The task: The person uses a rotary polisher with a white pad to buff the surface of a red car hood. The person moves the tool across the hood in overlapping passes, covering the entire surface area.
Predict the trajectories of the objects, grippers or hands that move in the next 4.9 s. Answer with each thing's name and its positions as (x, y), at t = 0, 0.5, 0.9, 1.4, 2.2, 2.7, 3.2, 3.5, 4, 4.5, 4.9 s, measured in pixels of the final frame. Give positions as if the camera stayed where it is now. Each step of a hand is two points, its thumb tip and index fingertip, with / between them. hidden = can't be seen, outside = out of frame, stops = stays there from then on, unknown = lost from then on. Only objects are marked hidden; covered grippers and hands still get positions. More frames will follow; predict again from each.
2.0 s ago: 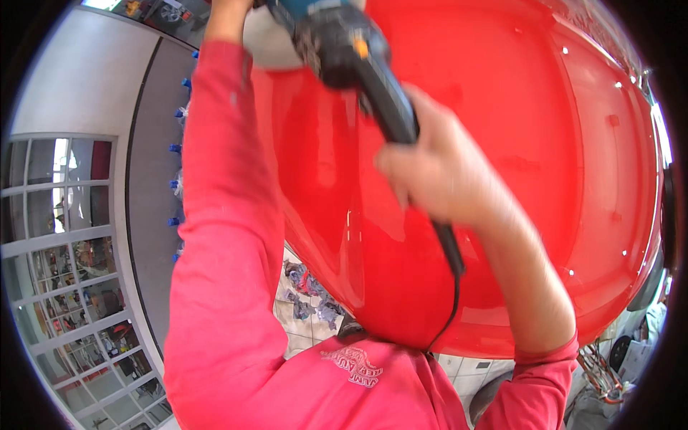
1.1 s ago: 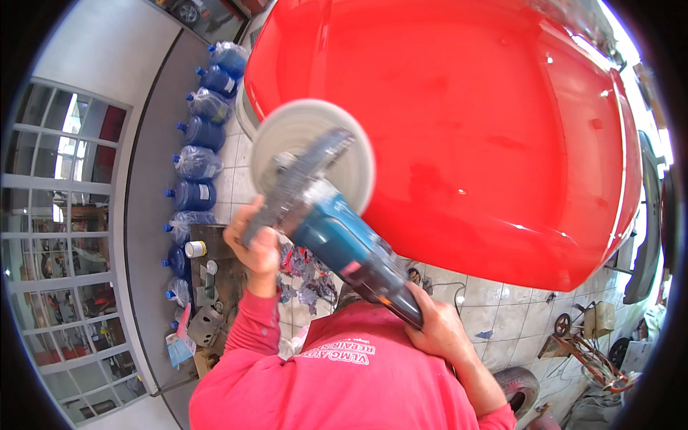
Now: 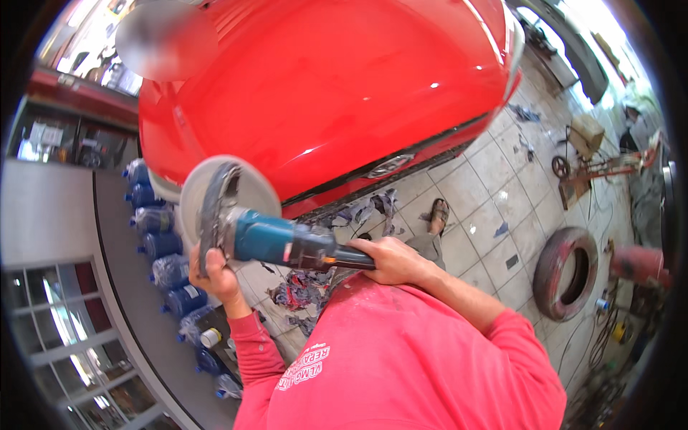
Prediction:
teal and black rotary polisher with white pad: (263, 238) (419, 179) (536, 111) (490, 63) (499, 15) (518, 28) outside outside outside outside outside
left hand: (213, 252)/(212, 240) (420, 182)/(407, 163) (550, 67)/(542, 51) (476, 28)/(458, 6) (471, 2)/outside (512, 37)/(486, 32) outside outside outside outside outside
right hand: (368, 270)/(351, 247) (473, 247)/(466, 227) (543, 204)/(544, 198) (556, 140)/(538, 117) (558, 51)/(530, 33) (555, 38)/(527, 28) outside outside outside outside outside

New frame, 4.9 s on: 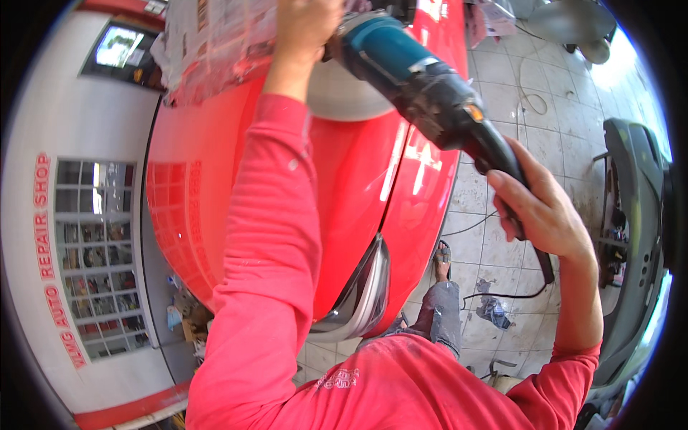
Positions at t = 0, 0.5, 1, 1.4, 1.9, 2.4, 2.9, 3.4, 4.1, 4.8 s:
teal and black rotary polisher with white pad: (389, 59) (279, 301) (297, 217) (357, 97) (250, 340) (305, 227) (352, 143) (303, 349) (383, 126) (301, 356)
left hand: outside (226, 276)/(216, 250) (243, 173)/(231, 148) (302, 42)/(303, 40) (216, 322)/(204, 301) (246, 191)/(228, 164) (289, 92)/(277, 62) (259, 341)/(237, 317) (331, 51)/(329, 38) (258, 356)/(237, 339)
right hand: (491, 177)/(484, 155) (403, 372)/(403, 319) (452, 313)/(450, 263) (536, 178)/(526, 140) (356, 380)/(342, 339) (474, 308)/(469, 248) (498, 243)/(495, 191) (407, 400)/(402, 364) (487, 254)/(491, 226) (386, 396)/(393, 364)

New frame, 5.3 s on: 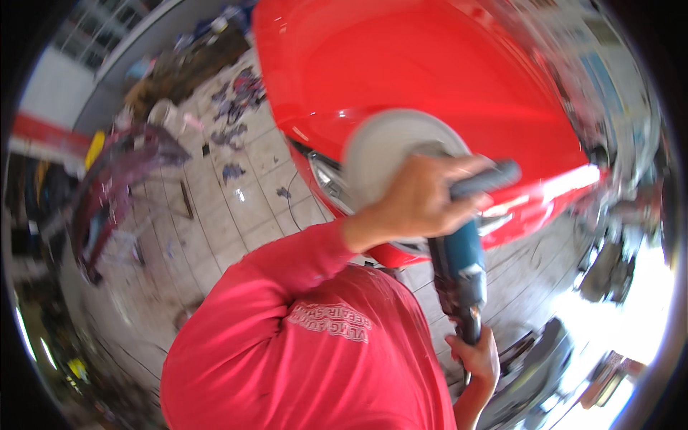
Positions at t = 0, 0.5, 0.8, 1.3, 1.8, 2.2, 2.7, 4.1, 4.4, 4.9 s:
teal and black rotary polisher with white pad: (454, 239) (412, 191) (411, 182) (576, 174) (504, 169) (472, 173) (584, 170) (573, 188) (517, 202) (443, 224)
left hand: (477, 200)/(481, 164) (405, 129)/(403, 105) (395, 119)/(386, 96) (592, 133)/(590, 120) (511, 118)/(505, 98) (456, 110)/(448, 86) (594, 131)/(595, 120) (596, 153)/(597, 143) (536, 157)/(543, 135) (455, 178)/(467, 136)
right hand: (446, 338)/(452, 326) (463, 302)/(476, 276) (477, 297)/(484, 271) (591, 271)/(594, 262) (540, 283)/(543, 262) (517, 286)/(520, 263) (576, 257)/(579, 255) (541, 273)/(543, 269) (480, 305)/(492, 290) (426, 329)/(435, 307)

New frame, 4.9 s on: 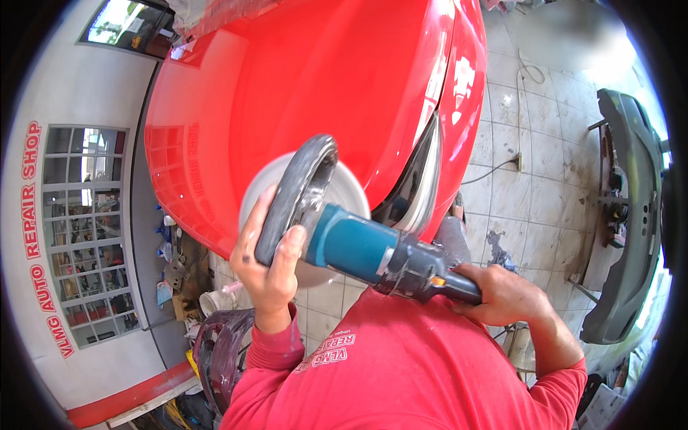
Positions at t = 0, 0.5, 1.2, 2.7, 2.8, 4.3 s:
teal and black rotary polisher with white pad: (353, 245) (457, 13) (461, 90) (394, 116) (383, 143) (339, 282)
left hand: (297, 226)/(271, 183) outside (418, 49)/(399, 2) (320, 92)/(290, 61) (310, 135)/(276, 97) (320, 325)/(311, 306)
right hand: (457, 310)/(456, 278) (555, 121)/(549, 107) (566, 169)/(565, 153) (535, 108)/(549, 114) (531, 142)/(543, 140) (398, 312)/(400, 300)

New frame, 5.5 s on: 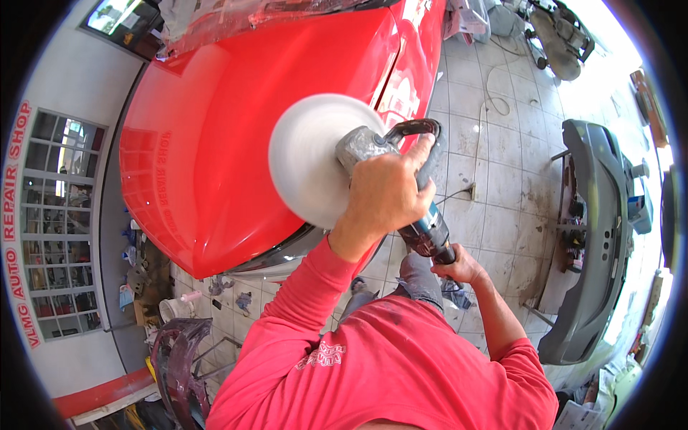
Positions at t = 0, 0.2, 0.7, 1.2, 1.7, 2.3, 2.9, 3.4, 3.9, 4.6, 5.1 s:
teal and black rotary polisher with white pad: (392, 193) (396, 184) (416, 154) (428, 103) (416, 144) (420, 116) (431, 113) (420, 82) (402, 173) (422, 162) (431, 102)
left hand: (424, 178)/(427, 135) (416, 172)/(416, 129) (444, 122)/(447, 90) (451, 65)/(441, 41) (448, 117)/(445, 84) (461, 106)/(445, 78) (472, 100)/(461, 72) (455, 73)/(442, 44) (450, 168)/(440, 118) (468, 140)/(455, 106) (468, 86)/(460, 68)
right hand: (431, 271)/(436, 268) (434, 261)/(441, 256) (439, 233)/(444, 230) (459, 181)/(463, 180) (450, 225)/(451, 221) (458, 204)/(463, 198) (462, 206)/(466, 202) (464, 174)/(467, 169) (452, 248)/(448, 239) (467, 239)/(469, 235) (470, 194)/(468, 186)

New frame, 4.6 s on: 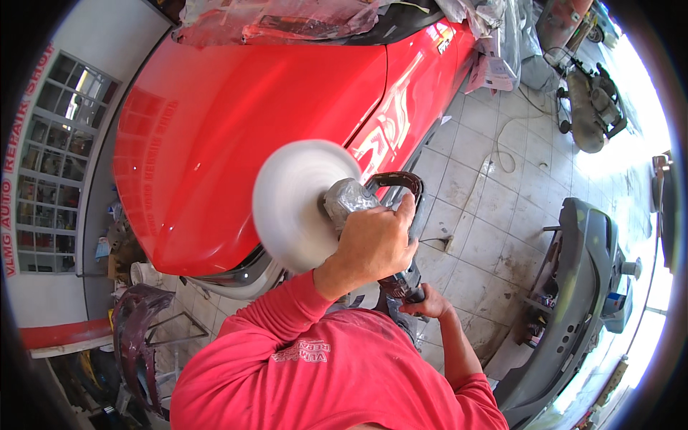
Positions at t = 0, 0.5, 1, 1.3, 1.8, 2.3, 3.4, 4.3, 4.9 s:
teal and black rotary polisher with white pad: (368, 231) (397, 170) (285, 300) (250, 305) (289, 212) (374, 99) (199, 196) (354, 52) (170, 261)
left hand: (411, 234)/(410, 192) (434, 171)/(435, 145) (264, 339)/(246, 317) (223, 332)/(200, 310) (245, 188)/(232, 149) (349, 54)/(341, 37) (167, 171)/(159, 156) (324, 6)/(315, 1) (139, 243)/(130, 230)
right hand: (400, 311)/(405, 306) (417, 269)/(419, 260) (351, 328)/(359, 318) (330, 321)/(333, 307) (388, 291)/(408, 267) (463, 174)/(467, 188) (286, 196)/(335, 206) (477, 51)/(494, 92) (222, 275)/(259, 265)

